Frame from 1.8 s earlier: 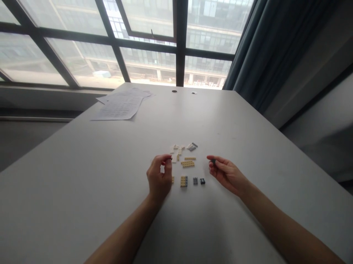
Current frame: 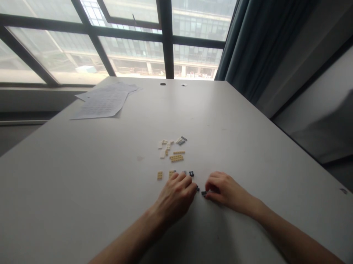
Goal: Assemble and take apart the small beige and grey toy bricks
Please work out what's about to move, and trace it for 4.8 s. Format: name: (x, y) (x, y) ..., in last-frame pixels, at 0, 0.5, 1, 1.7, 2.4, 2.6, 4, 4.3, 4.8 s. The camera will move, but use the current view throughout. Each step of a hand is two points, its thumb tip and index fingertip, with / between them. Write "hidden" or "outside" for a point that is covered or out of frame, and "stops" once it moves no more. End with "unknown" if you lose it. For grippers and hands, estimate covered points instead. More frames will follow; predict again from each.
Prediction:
small dark grey brick: (204, 193) (202, 191) (201, 191) (199, 186) (199, 170) (199, 171) stops
small dark grey brick: (197, 188) (198, 190) (199, 190) (198, 187) (198, 170) (198, 170) (199, 172) stops
left hand: (195, 188)/(193, 193) (198, 192)/(195, 194) (198, 191)/(196, 192) (186, 184)/(190, 182) (163, 165)/(165, 164) (147, 162)/(148, 160) (140, 161)/(141, 162) (140, 161)/(141, 161) (143, 161)/(143, 159)
right hand: (208, 196)/(208, 193) (203, 192)/(204, 192) (204, 192)/(202, 190) (202, 193)/(197, 194) (202, 174)/(198, 174) (204, 173)/(198, 169) (202, 174)/(197, 170) (200, 175)/(194, 170) (199, 177)/(195, 168)

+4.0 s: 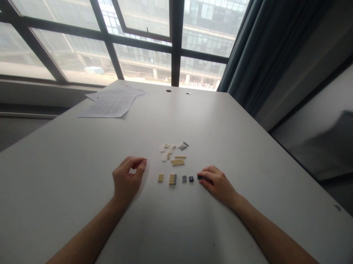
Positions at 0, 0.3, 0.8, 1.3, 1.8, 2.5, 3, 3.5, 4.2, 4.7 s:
flat white tile: (165, 157) (165, 157) (165, 157) (165, 157) (162, 157) (179, 176) (177, 176) (177, 177) (171, 190) (164, 197)
left hand: (144, 162)/(145, 163) (144, 162)/(145, 163) (147, 163)/(147, 161) (164, 158)/(163, 156) (159, 161)/(159, 161) (169, 182)/(173, 177) (169, 178)/(171, 181) (171, 180)/(172, 179) (168, 196)/(172, 191) (162, 205)/(160, 197)
right hand: (201, 180)/(197, 176) (200, 181)/(195, 176) (199, 182)/(195, 174) (201, 182)/(197, 175) (201, 179)/(198, 174) (180, 177)/(180, 183) (181, 176)/(180, 182) (180, 180)/(180, 180) (177, 186)/(178, 189) (162, 153)/(162, 144)

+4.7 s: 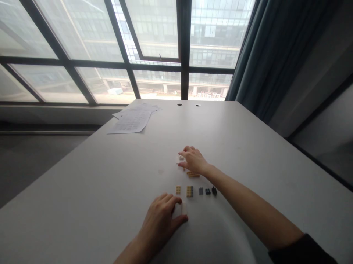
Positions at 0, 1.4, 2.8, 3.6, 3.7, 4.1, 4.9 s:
flat white tile: hidden (203, 202) (195, 210) (190, 207) (190, 207) (190, 206) (189, 205)
left hand: (183, 217)/(180, 208) (195, 204)/(199, 201) (183, 217)/(185, 213) (184, 216)/(188, 215) (184, 216)/(188, 216) (184, 214)/(189, 214) (184, 213)/(186, 214)
right hand: (179, 164)/(179, 156) (209, 199)/(200, 200) (197, 219)/(198, 223) (194, 215)/(191, 218) (194, 215)/(190, 217) (194, 215)/(190, 217) (193, 215)/(187, 216)

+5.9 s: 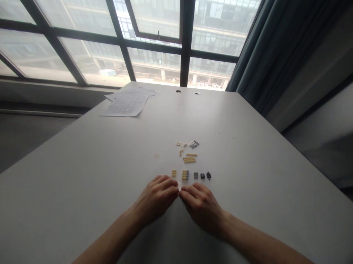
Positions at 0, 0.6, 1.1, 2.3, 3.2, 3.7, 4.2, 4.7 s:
small beige brick: (181, 153) (181, 153) hidden (195, 179) (195, 179) (192, 181) (183, 175) (176, 171)
left hand: (177, 193)/(178, 195) (177, 159)/(178, 154) (176, 152)/(177, 154) (195, 182)/(193, 182) (193, 183)/(193, 181) (189, 185)/(194, 180) (193, 193)/(194, 186) (177, 174)/(177, 169)
right hand: (185, 199)/(179, 197) (186, 200)/(180, 198) (186, 198)/(181, 197) (197, 178)/(196, 182) (197, 182)/(196, 179) (195, 182)/(193, 182) (192, 183)/(191, 189) (197, 178)/(196, 178)

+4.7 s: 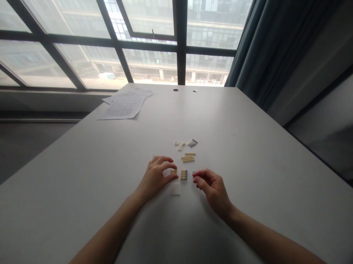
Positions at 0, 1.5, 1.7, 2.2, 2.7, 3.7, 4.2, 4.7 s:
small white studded plate: (180, 147) (180, 147) (180, 147) (186, 153) (193, 160) (196, 173) stops
left hand: (176, 174)/(175, 170) (176, 174)/(175, 167) (178, 161)/(178, 153) (182, 145)/(181, 144) (192, 161)/(188, 163) (194, 172)/(192, 174) (192, 174)/(193, 176) (191, 175)/(193, 179)
right hand: (195, 178)/(194, 177) (199, 175)/(197, 174) (199, 175)/(196, 174) (197, 177)/(195, 176) (202, 169)/(199, 166) (199, 175)/(200, 174) (199, 178)/(201, 175) (195, 182)/(194, 171)

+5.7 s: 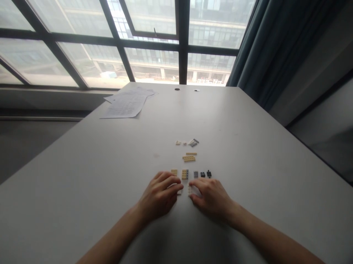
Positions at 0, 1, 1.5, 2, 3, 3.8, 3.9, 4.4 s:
narrow white plate: (191, 142) (191, 142) (191, 143) (192, 145) (197, 173) (199, 177) (198, 177) (197, 179)
left hand: (176, 190)/(184, 189) (165, 184)/(174, 183) (167, 185)/(175, 184) (167, 183)/(174, 183) (193, 173)/(197, 170) (195, 178)/(195, 181) (194, 178)/(193, 183) (192, 174)/(190, 184)
right hand: (193, 195)/(189, 187) (199, 146)/(195, 142) (195, 145)/(191, 144) (194, 147)/(192, 146) (202, 177)/(201, 174) (204, 175)/(201, 174) (203, 177)/(202, 178) (200, 185)/(198, 179)

